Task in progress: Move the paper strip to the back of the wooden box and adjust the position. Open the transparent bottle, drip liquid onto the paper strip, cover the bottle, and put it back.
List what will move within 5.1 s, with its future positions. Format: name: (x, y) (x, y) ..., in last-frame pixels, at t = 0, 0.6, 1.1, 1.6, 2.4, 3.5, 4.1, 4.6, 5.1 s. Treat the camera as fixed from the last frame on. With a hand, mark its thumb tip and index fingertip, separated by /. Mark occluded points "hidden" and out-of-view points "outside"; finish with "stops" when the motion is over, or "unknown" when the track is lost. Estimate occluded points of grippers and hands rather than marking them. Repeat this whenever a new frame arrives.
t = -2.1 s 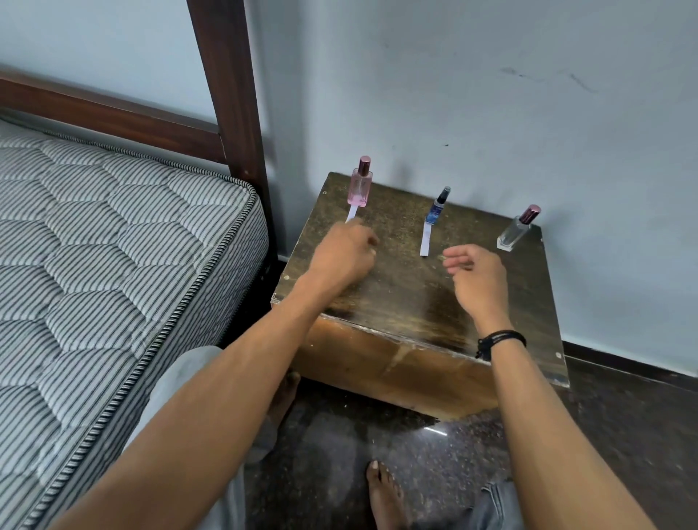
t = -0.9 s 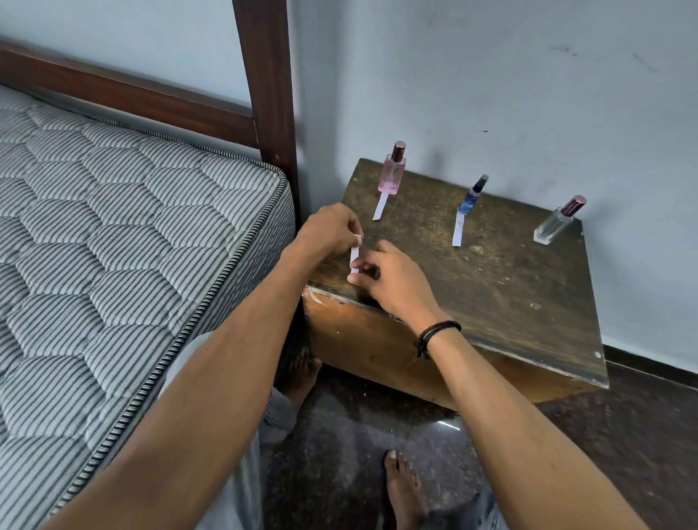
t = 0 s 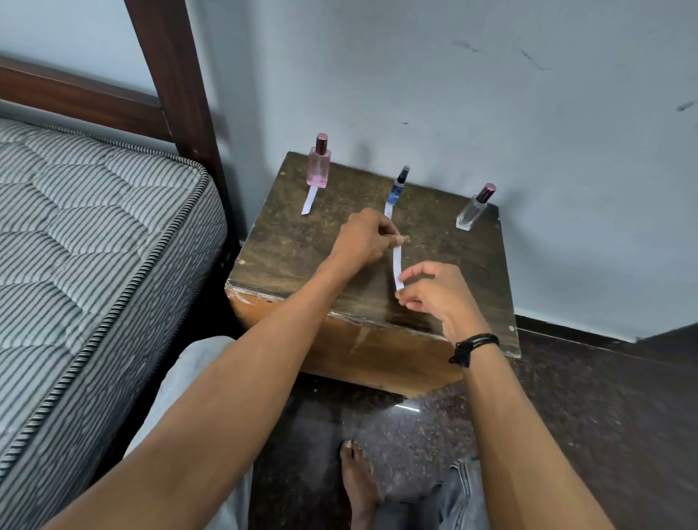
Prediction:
white paper strip: (397, 266) (407, 282) (406, 285) (398, 281) stops
clear glass perfume bottle: (470, 214) (470, 214) (470, 214) (472, 213) (404, 262) (422, 264) (425, 252) (433, 287) (424, 283)
metallic pink bottle cap: (485, 193) (485, 193) (485, 193) (485, 193) (401, 231) (361, 241) (360, 251) hidden hidden
left hand: (400, 239)/(398, 240) (411, 258)/(411, 256) (408, 278)/(412, 263) (402, 275)/(402, 262) (400, 229)/(395, 224) (368, 249)/(369, 231) (366, 265)/(371, 235) (399, 290)/(402, 254) (399, 295)/(401, 257)
right hand: (400, 299)/(400, 283) (404, 299)/(404, 294) (474, 244)/(484, 237) (462, 211)/(474, 209) (392, 263)/(398, 248) (409, 263)/(421, 237) (428, 255)/(435, 219) (416, 280)/(417, 247) (409, 286)/(404, 262)

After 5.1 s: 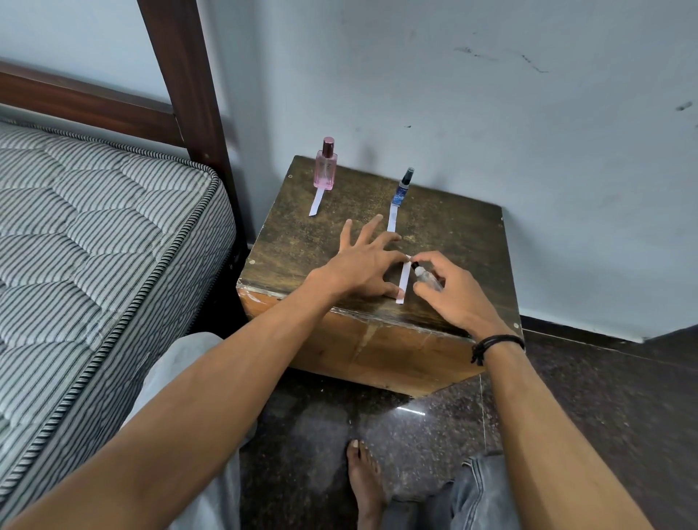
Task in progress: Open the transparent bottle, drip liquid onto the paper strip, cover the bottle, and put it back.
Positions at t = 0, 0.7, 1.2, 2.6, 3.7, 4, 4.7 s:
metallic pink bottle cap: hidden hidden hidden hidden (366, 250) (377, 244) (410, 243)
left hand: (405, 293)/(407, 256) (403, 293)/(403, 256) (402, 299)/(404, 254) (398, 295)/(400, 252) (364, 260)/(372, 241) (379, 252)/(380, 245) (408, 248)/(408, 241)
right hand: (415, 284)/(410, 261) (402, 286)/(403, 265) (404, 285)/(403, 269) (399, 289)/(398, 268) (426, 255)/(432, 244) (420, 255)/(420, 244) (414, 259)/(419, 242)

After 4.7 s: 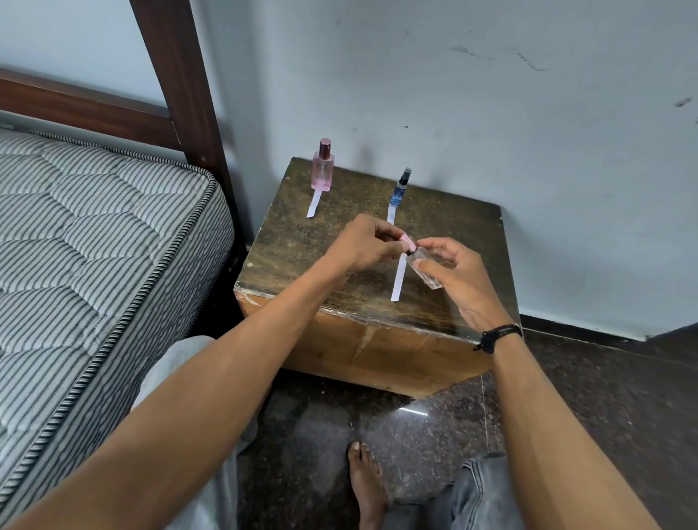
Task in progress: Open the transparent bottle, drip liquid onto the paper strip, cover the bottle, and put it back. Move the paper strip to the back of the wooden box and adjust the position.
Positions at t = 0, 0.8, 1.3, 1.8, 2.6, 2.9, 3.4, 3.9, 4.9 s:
clear glass perfume bottle: (426, 270) (426, 260) (422, 258) (436, 246) (454, 260) stops
metallic pink bottle cap: (408, 244) (416, 228) (434, 227) (456, 223) (468, 240) stops
left hand: (406, 249)/(406, 242) (415, 233)/(417, 213) (417, 252)/(424, 228) (406, 259)/(409, 241) (394, 260)/(400, 252) (394, 255)/(398, 246) (401, 253)/(404, 255) (394, 250)/(399, 255) (391, 251)/(397, 254)
right hand: (412, 260)/(417, 243) (422, 249)/(422, 237) (433, 255)/(424, 239) (445, 250)/(443, 230) (461, 265)/(459, 245) (461, 277)/(461, 243) (471, 280)/(478, 251) (465, 299)/(469, 299) (405, 297)/(410, 299)

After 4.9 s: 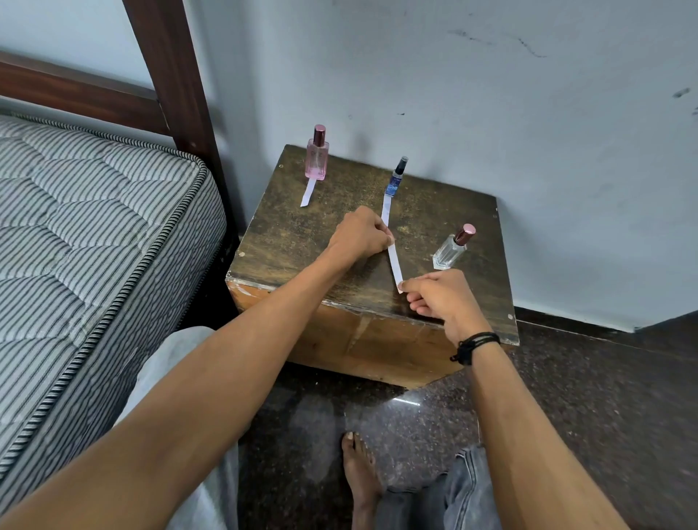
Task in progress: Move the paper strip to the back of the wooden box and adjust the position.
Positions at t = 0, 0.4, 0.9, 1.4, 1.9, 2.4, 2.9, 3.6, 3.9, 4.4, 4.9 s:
white paper strip: (395, 263) (398, 258) (398, 255) (400, 250) (399, 249) (396, 244) (399, 241) (401, 236) (403, 234) (484, 183) (494, 189)
left hand: (386, 242)/(392, 244) (386, 236)/(387, 240) (385, 245)/(384, 245) (388, 248)/(386, 248) (391, 223)/(391, 224) (391, 221)/(390, 222) (394, 216)/(392, 216) (392, 211)/(392, 210) (398, 209)/(397, 209) (472, 149)/(472, 151) (479, 161)/(480, 162)
right hand: (400, 288)/(405, 290) (402, 278)/(401, 285) (411, 268)/(413, 268) (410, 262)/(419, 252) (403, 284)/(411, 268) (405, 271)/(416, 258) (401, 274)/(411, 262) (408, 267)/(420, 259) (409, 268)/(424, 260) (480, 220)/(505, 218) (485, 222)/(494, 214)

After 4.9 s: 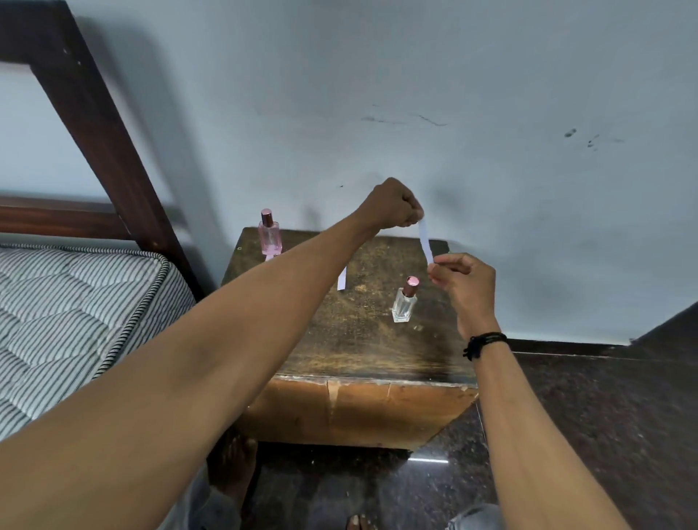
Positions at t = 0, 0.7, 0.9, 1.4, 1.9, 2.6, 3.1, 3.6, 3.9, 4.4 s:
white paper strip: (425, 242) (428, 265) (425, 266) (425, 272) stops
clear glass perfume bottle: (404, 306) (404, 306) (404, 306) (404, 306) (404, 306) (404, 306) (406, 304) (432, 256) (432, 246) (427, 247)
metallic pink bottle cap: (410, 286) (410, 286) (410, 286) (410, 286) (410, 286) (411, 285) (415, 284) (442, 237) (441, 227) (436, 228)
left hand: (412, 217)/(413, 218) (416, 252)/(409, 253) (414, 254)/(407, 254) (418, 258)/(418, 256) (420, 259)/(420, 255) (387, 268)/(401, 266) (379, 305)/(387, 297) (392, 293)/(400, 290) (401, 268)/(397, 257) (427, 259)/(417, 244)
right hand: (429, 271)/(435, 263) (432, 287)/(431, 282) (431, 283)/(428, 281) (430, 287)/(430, 283) (432, 284)/(429, 282) (408, 321)/(403, 287) (400, 314)/(401, 297) (426, 265)/(430, 254) (430, 255)/(433, 243) (427, 255)/(428, 243)

